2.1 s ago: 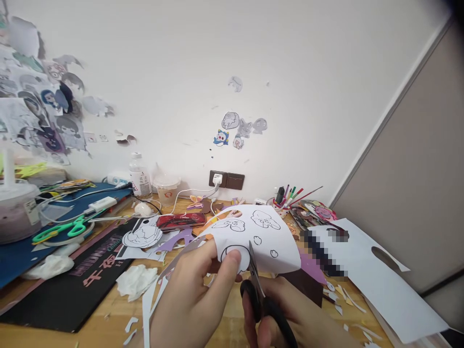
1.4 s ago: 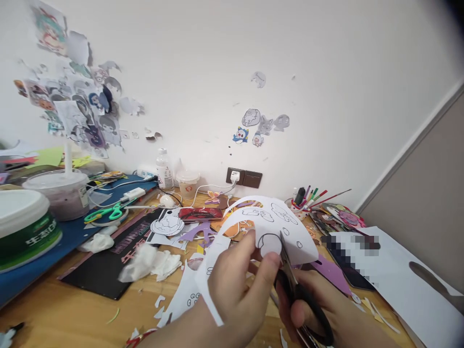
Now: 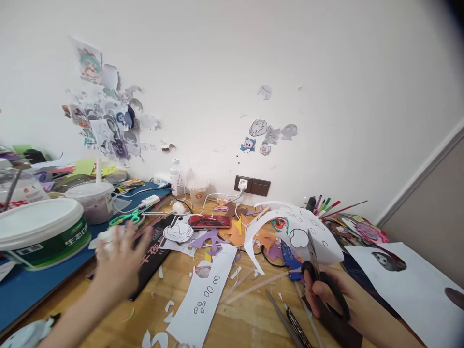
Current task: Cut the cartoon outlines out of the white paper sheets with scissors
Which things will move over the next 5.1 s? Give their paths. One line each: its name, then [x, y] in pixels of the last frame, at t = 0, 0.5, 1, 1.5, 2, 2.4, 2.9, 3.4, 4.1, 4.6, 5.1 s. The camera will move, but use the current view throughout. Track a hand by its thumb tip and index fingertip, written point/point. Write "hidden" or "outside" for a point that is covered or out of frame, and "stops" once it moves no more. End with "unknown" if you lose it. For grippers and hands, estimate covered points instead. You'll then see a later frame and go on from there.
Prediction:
black-handled scissors: [318, 273] [303, 277] [305, 283] [308, 288] [308, 295] [303, 300] [313, 303] [313, 306] [316, 308] [315, 306] [312, 305]
white sheet with bunny drawings: [296, 230] [292, 241] [307, 243] [305, 249] [298, 242] [283, 230] [303, 244] stops
crumpled white tissue: [125, 242] [136, 256] stops
crumpled white tissue: [104, 240] [130, 260] [130, 260] [130, 260] [130, 260] [130, 260] [130, 260] hidden hidden hidden hidden
left hand: [136, 262]/[158, 232] [302, 285]/[292, 259] [287, 239]/[288, 259] [287, 243]/[287, 267] [285, 243]/[281, 262] [285, 249]/[286, 262] [292, 256]/[285, 277] [292, 257]/[290, 278] [294, 259]/[292, 283] [293, 260]/[290, 283] [290, 259]/[281, 281]
right hand: [305, 279]/[310, 296] [289, 284]/[296, 300] [294, 295]/[297, 304] [311, 309]/[299, 315] [303, 316]/[293, 312] [292, 313]/[287, 309] [321, 333]/[286, 315] [322, 337]/[295, 324] [322, 334]/[300, 328] [326, 340]/[305, 342] [305, 330]/[308, 340]

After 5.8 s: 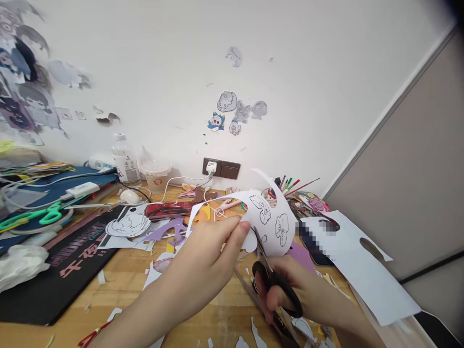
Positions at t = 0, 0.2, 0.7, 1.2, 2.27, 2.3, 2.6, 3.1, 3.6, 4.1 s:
black-handled scissors: [266, 271] [267, 274] [268, 278] [269, 279] [274, 272] [273, 272] [274, 280] stops
white sheet with bunny drawings: [266, 218] [275, 225] [277, 230] [278, 232] [245, 198] [245, 198] [265, 206] [284, 228] [293, 241] [306, 256]
left hand: [248, 224]/[236, 250] [251, 231]/[236, 256] [250, 239]/[233, 261] [252, 235]/[233, 259] [262, 238]/[257, 263] [260, 233]/[257, 259] [255, 238]/[249, 264] [254, 239]/[248, 263] [249, 232]/[249, 255] [257, 242]/[253, 266]
right hand: [256, 298]/[267, 302] [257, 308]/[260, 300] [257, 314]/[266, 306] [256, 313]/[270, 309] [261, 298]/[262, 291] [264, 301]/[260, 290] [274, 319]/[256, 290] [276, 316]/[265, 298] [275, 315]/[267, 303] [278, 310]/[256, 291]

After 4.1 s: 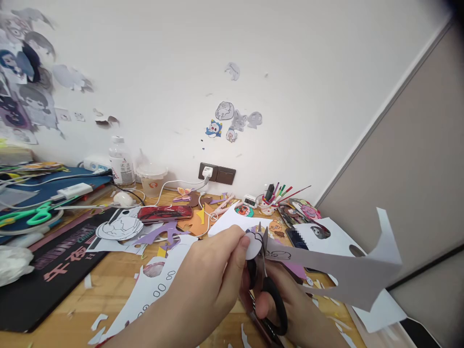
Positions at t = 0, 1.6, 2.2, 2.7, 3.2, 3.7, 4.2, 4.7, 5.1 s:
black-handled scissors: [263, 278] [256, 279] [267, 258] [237, 258] [290, 228] [316, 223] [284, 221] [329, 228] [388, 256]
white sheet with bunny drawings: [290, 255] [236, 221] [225, 251] [201, 269] [246, 233] [263, 194] [219, 189] [259, 214] [266, 227]
small rounded paper cutout: hidden [239, 247] [210, 219] [125, 226] [127, 225] hidden hidden hidden hidden
left hand: [246, 242]/[242, 265] [233, 238]/[222, 261] [212, 217]/[208, 227] [121, 230]/[121, 230] [138, 217]/[138, 213] [251, 193]/[259, 188] [169, 160]/[203, 157] [257, 271]/[267, 211] [243, 214]/[237, 194]
right hand: [262, 304]/[244, 291] [247, 329]/[254, 305] [243, 262]/[249, 239] [224, 258]/[228, 244] [266, 227]/[269, 214] [292, 203]/[299, 196] [259, 207]/[268, 200] [303, 214]/[313, 216] [334, 242]/[360, 235]

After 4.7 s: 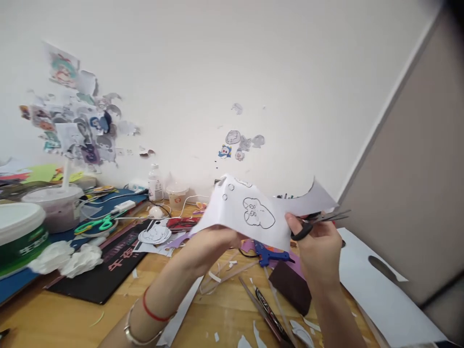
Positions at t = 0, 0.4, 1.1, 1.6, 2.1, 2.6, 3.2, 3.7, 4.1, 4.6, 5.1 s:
black-handled scissors: [310, 223] [335, 234] [311, 248] [283, 263] [268, 253] [267, 252] [272, 246] [263, 245] [267, 253] [267, 245] [274, 244]
white sheet with bunny drawings: [255, 213] [259, 220] [235, 251] [218, 223] [225, 224] [232, 227] [232, 227] [221, 231] [213, 242] [263, 218] [267, 187]
left hand: [251, 243]/[257, 208] [244, 212]/[241, 200] [218, 239]/[220, 238] [207, 210]/[203, 212] [219, 220]/[213, 225] [230, 220]/[235, 207] [220, 222]/[216, 227] [208, 221]/[204, 219] [201, 221]/[203, 219] [242, 226]/[235, 252] [256, 225]/[260, 217]
right hand: [290, 214]/[299, 215] [302, 227]/[320, 222] [282, 248]/[295, 237] [266, 269]/[269, 245] [267, 254]/[257, 273] [262, 244]/[248, 258] [267, 244]/[253, 257] [261, 248]/[251, 264] [257, 265]/[259, 275] [254, 246]/[257, 259] [253, 252]/[269, 256]

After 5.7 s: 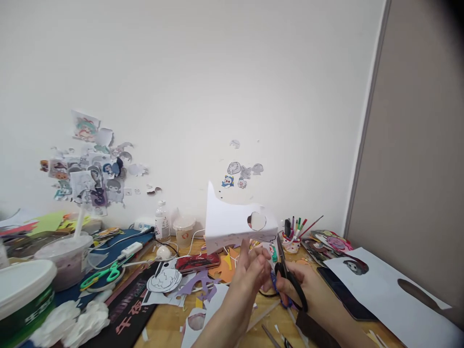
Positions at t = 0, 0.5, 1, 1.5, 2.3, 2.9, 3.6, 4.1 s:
black-handled scissors: [283, 271] [272, 298] [275, 304] [278, 296] [280, 302] [287, 322] [272, 296] [271, 300]
white sheet with bunny drawings: [236, 224] [208, 267] [203, 265] [211, 269] [213, 251] [229, 248] [245, 223] [250, 228]
left hand: [262, 249]/[257, 233] [248, 257]/[259, 244] [241, 246]/[246, 251] [248, 258]/[244, 247] [248, 260]/[242, 277] [249, 282]/[225, 300] [249, 252]/[244, 282] [245, 249]/[239, 275]
right hand: [269, 281]/[279, 290] [256, 313]/[269, 325] [270, 321]/[264, 330] [259, 305]/[270, 316] [265, 321]/[279, 329] outside/[293, 347] [258, 303]/[276, 321] [256, 308]/[282, 332]

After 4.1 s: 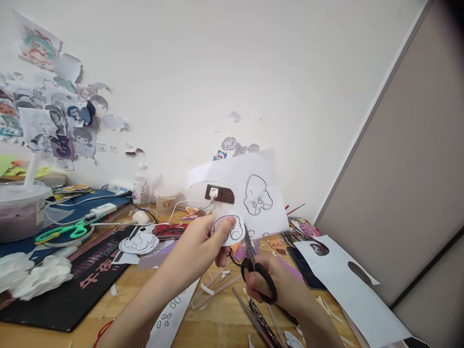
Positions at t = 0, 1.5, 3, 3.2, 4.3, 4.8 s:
black-handled scissors: [254, 268] [254, 270] [249, 276] [249, 272] [283, 241] [280, 234]
white sheet with bunny drawings: [245, 198] [253, 215] [234, 236] [236, 241] [242, 315] [242, 315]
bunny face paper cutout: hidden hidden [226, 254] [227, 254] [252, 252] [254, 250]
left hand: [236, 218]/[225, 242] [234, 222]/[227, 237] [236, 243]/[219, 258] [237, 244]/[222, 257] [258, 250]/[252, 256] [255, 262]/[246, 262]
right hand: [239, 273]/[259, 295] [240, 278]/[255, 293] [235, 291]/[245, 297] [236, 288]/[252, 296] [260, 240]/[271, 231] [258, 235]/[267, 224]

